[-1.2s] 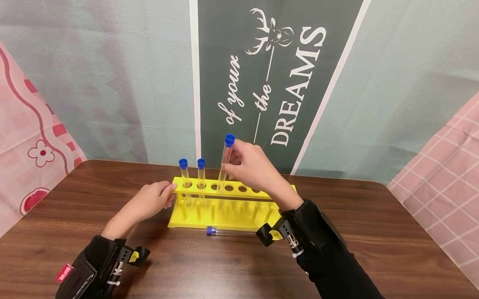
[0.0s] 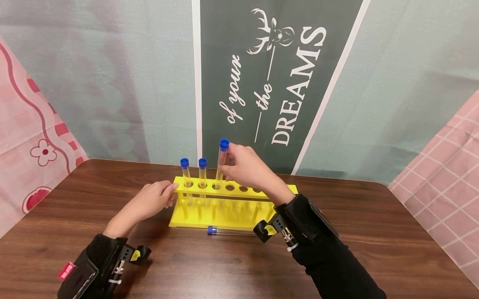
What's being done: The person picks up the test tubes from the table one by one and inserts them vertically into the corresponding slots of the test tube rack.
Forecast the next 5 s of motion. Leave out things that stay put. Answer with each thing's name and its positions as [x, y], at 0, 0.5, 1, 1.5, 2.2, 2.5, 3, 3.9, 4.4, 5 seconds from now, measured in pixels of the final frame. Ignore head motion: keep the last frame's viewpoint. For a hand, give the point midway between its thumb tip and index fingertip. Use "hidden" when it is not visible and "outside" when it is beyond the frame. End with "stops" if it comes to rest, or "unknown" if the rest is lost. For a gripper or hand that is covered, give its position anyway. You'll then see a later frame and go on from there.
clear test tube with blue cap: [221, 166] [219, 173] [218, 176] [218, 178] [218, 180] stops
right hand: [223, 168] [221, 176] [221, 177] [222, 179] [224, 182] [223, 182] [223, 184] [224, 186] [230, 195] [235, 210]

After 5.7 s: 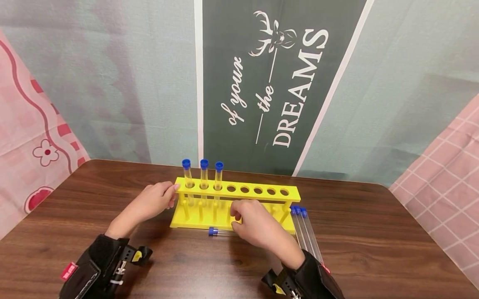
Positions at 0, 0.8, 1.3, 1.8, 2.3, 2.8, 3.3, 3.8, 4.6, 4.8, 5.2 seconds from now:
right hand: [237, 223] [236, 228] [235, 231] [233, 232] [234, 233] [235, 234] [236, 235] [235, 237] stops

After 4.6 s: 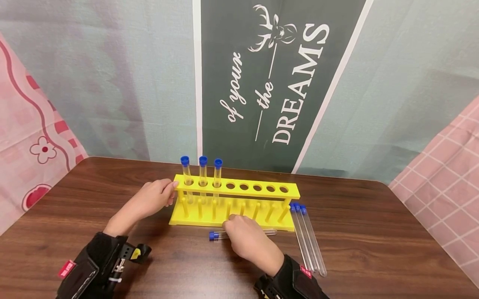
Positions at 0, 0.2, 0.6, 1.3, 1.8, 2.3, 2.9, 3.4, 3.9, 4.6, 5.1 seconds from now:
clear test tube with blue cap: [239, 234] [239, 234] [240, 234] [239, 232] [240, 229] [242, 225] [245, 220] stops
right hand: [232, 236] [232, 236] [234, 236] [240, 235] [238, 231] [241, 224] [247, 220] [250, 218] stops

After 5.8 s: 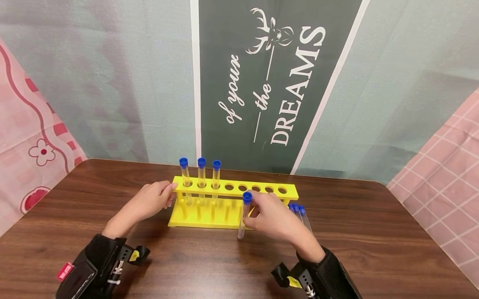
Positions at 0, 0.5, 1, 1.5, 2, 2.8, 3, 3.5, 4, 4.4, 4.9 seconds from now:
clear test tube with blue cap: [244, 216] [243, 213] [243, 203] [243, 190] [242, 178] [239, 165] [238, 163] [235, 163] [235, 164] [234, 166] [232, 174]
right hand: [249, 219] [249, 215] [249, 206] [248, 192] [248, 180] [245, 167] [244, 165] [241, 165] [240, 165] [239, 167] [237, 175]

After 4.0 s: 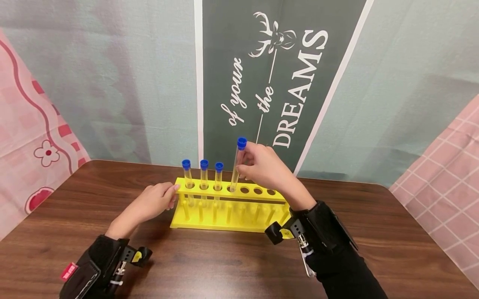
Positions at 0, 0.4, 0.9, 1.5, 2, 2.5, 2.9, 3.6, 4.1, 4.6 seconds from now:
clear test tube with blue cap: [237, 166] [236, 168] [234, 175] [232, 181] [231, 184] stops
right hand: [242, 167] [241, 169] [239, 177] [237, 183] [237, 186] [237, 189] [237, 188] [237, 188] [243, 189] [251, 195]

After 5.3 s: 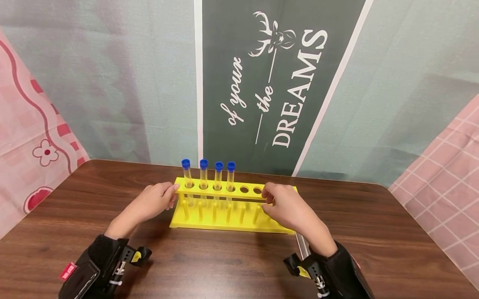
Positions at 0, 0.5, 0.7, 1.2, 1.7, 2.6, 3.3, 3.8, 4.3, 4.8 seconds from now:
right hand: [269, 204] [283, 207] [286, 208] [294, 207] [305, 208] [315, 216] [315, 226] stops

